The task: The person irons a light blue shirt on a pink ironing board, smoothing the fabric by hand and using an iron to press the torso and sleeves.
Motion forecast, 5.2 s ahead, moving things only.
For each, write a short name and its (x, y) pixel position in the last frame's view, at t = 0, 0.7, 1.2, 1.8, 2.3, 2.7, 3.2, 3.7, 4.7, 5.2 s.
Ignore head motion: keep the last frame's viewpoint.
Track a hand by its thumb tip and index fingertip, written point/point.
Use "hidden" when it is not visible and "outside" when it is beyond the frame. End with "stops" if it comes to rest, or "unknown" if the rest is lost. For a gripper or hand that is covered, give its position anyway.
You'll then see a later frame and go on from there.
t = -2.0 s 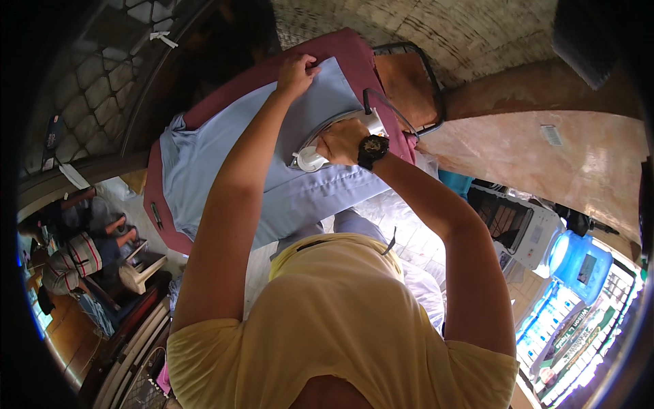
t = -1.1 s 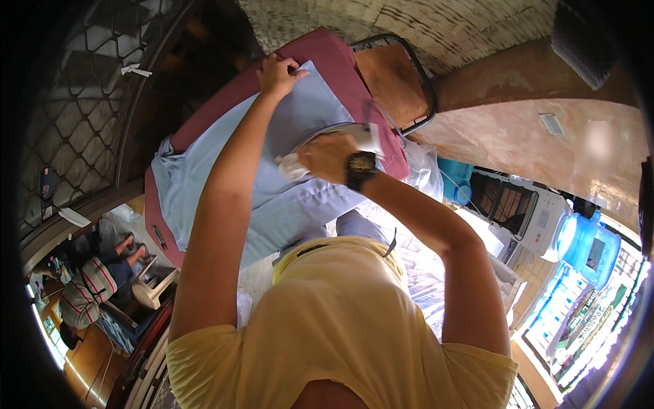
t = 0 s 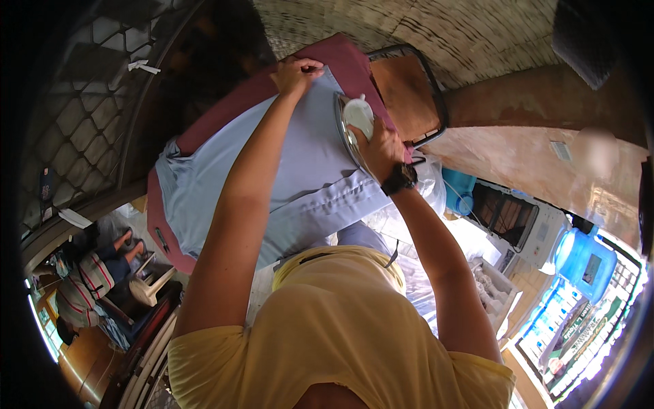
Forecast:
white clothes iron: (363, 133) (328, 143) (249, 164) (194, 251) (173, 276) (176, 278) (187, 295) (193, 332) (261, 227) (250, 238)
light blue shirt: (276, 172) (268, 183) (261, 193) (261, 193) (251, 202) (251, 199) (251, 195) (248, 203) (261, 183) (262, 184)
left hand: (322, 72)/(317, 65) (276, 152)/(260, 134) (210, 197)/(204, 190) (190, 233)/(187, 239) (189, 241)/(179, 230) (208, 248)/(202, 248) (222, 250)/(217, 251) (214, 218)/(200, 213) (207, 240)/(198, 250) (208, 241)/(197, 245)
right hand: (350, 128)/(375, 120) (332, 122)/(351, 106) (281, 143)/(284, 115) (250, 187)/(248, 161) (214, 225)/(207, 197) (201, 247)/(196, 222) (234, 239)/(225, 213) (285, 178)/(307, 149) (334, 166)/(334, 140) (319, 185)/(316, 156)

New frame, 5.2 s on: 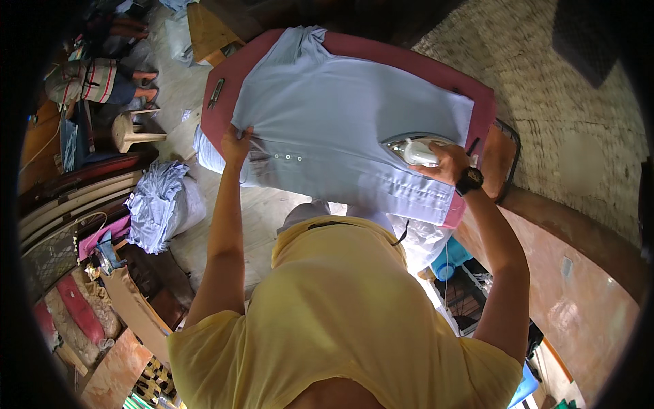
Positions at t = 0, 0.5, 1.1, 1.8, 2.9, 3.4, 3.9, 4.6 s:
white clothes iron: (425, 154) (343, 135) (470, 175) (471, 177) (501, 176) (502, 191) stops
light blue shirt: (342, 128) (360, 127) (363, 134) (373, 138) (351, 138) (350, 132) (347, 136) (271, 141)
left hand: (251, 129)/(236, 124) (255, 103)/(246, 94) (365, 119)/(369, 99) (360, 118)/(366, 98) (337, 192)/(335, 180) (353, 213)/(351, 207) (339, 212)/(341, 215) (305, 198)/(317, 196)
right hand: (415, 168)/(427, 148) (312, 141)/(326, 130) (452, 165)/(452, 168) (441, 160)/(445, 167) (506, 151)/(513, 158) (476, 116)/(483, 104) (449, 107)/(443, 96) (237, 76)/(222, 63)

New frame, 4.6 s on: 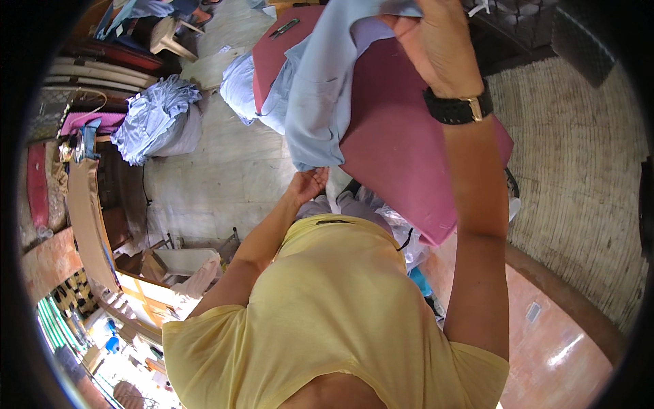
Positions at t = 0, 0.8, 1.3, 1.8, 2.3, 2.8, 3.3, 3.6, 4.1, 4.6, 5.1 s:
light blue shirt: (322, 82) (485, 124) (530, 69) (580, 57) (395, 138) (404, 124) (400, 124) (377, 144) (388, 132) (370, 120) (385, 129)
navy and white hang tag: hidden hidden hidden (454, 44) hidden hidden hidden hidden (449, 63) stops
left hand: (309, 162)/(321, 164) (203, 50)/(208, 29) unknown
right hand: outside (631, 167)/(626, 147) unknown

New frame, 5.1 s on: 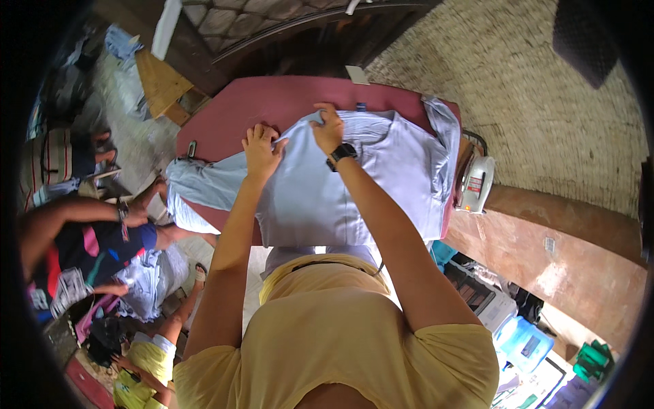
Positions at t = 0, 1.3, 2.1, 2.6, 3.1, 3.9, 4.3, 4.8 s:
white clothes iron: (475, 183) (475, 183) (475, 183) (475, 183) (475, 183) (443, 173) (416, 149) (418, 155)
light blue shirt: (342, 184) (351, 181) (351, 187) (358, 184) (363, 182) (352, 183) (351, 186) (348, 187)
left hand: (283, 138)/(274, 132) (321, 111)/(312, 100) (342, 155)/(344, 146) (363, 167)/(369, 149) (389, 154)/(393, 131) (386, 116)/(388, 110) (387, 111)/(391, 108) (384, 106)/(386, 104)
right hand: (312, 125)/(317, 106) (383, 120)/(389, 110) (363, 155)/(365, 149) (389, 130)/(397, 121) (432, 128)/(442, 123) (437, 163)/(454, 168) (411, 129)/(421, 144) (411, 137)/(421, 148)

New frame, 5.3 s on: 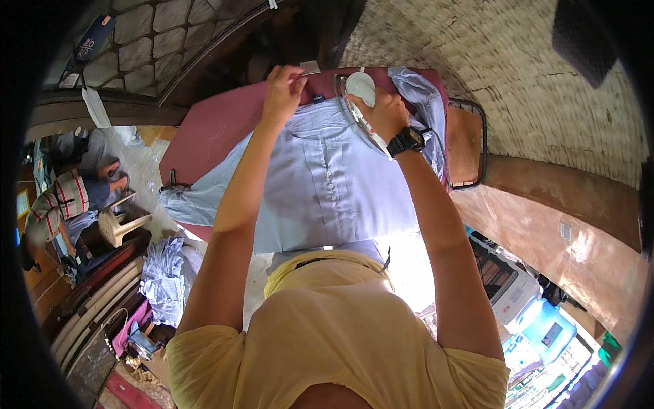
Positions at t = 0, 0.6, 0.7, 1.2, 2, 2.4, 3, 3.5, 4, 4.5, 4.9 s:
white clothes iron: (368, 112) (360, 109) (359, 109) (361, 117) (368, 156) (351, 149) (359, 145) (321, 150) (302, 135) (289, 141) (255, 130)
light blue shirt: (330, 179) (329, 181) (329, 182) (329, 181) (330, 179) (326, 182) (330, 183) (327, 182) (324, 182) (325, 184) (321, 190)
left hand: (306, 79)/(301, 71) (290, 115)/(282, 108) (330, 133)/(323, 128) (333, 137)/(327, 135) (320, 133)/(320, 125) (306, 146)/(305, 137) (289, 131)/(290, 126) (279, 115)/(271, 111) (245, 143)/(235, 141) (244, 143)/(235, 145) (239, 151)/(230, 151)
right hand: (349, 99)/(377, 101) (340, 93)/(366, 95) (338, 91)/(367, 93) (341, 98)/(367, 100) (350, 153)/(370, 143) (333, 149)/(354, 135) (336, 138)/(356, 128) (302, 154)/(323, 139) (283, 136)/(305, 122) (273, 148)/(288, 126) (227, 128)/(251, 116)

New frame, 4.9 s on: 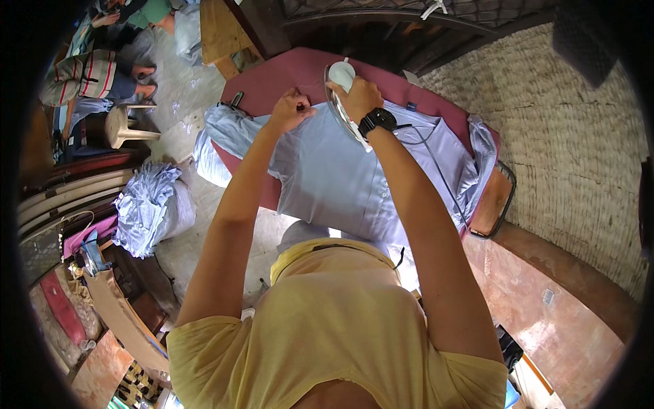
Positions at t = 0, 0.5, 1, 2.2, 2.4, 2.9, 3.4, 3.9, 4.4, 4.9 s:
white clothes iron: (350, 102) (329, 159) (351, 124) (444, 146) (445, 141) (439, 174) (449, 168) (455, 156) (443, 165) (454, 124)
light blue shirt: (373, 184) (378, 183) (368, 184) (384, 174) (384, 174) (378, 179) (373, 180) stops
navy and white hang tag: (412, 78) (412, 78) (412, 78) (403, 77) (419, 67) (404, 145) stops
left hand: (314, 112)/(306, 108) (315, 112)/(305, 110) (312, 110)/(306, 105) (406, 74)/(394, 61) (419, 74)/(411, 65) (432, 114)/(435, 107) (372, 99)/(368, 89) (404, 111)/(403, 102) (408, 108)/(410, 103) (357, 89)/(348, 77)
right hand: (330, 86)/(351, 88) (317, 140)/(332, 144) (343, 98)/(356, 108) (442, 125)/(449, 137) (441, 117)/(448, 133) (440, 153)/(447, 169) (446, 150)/(453, 159) (454, 132)/(460, 141) (439, 145)/(447, 158) (448, 98)/(452, 108)

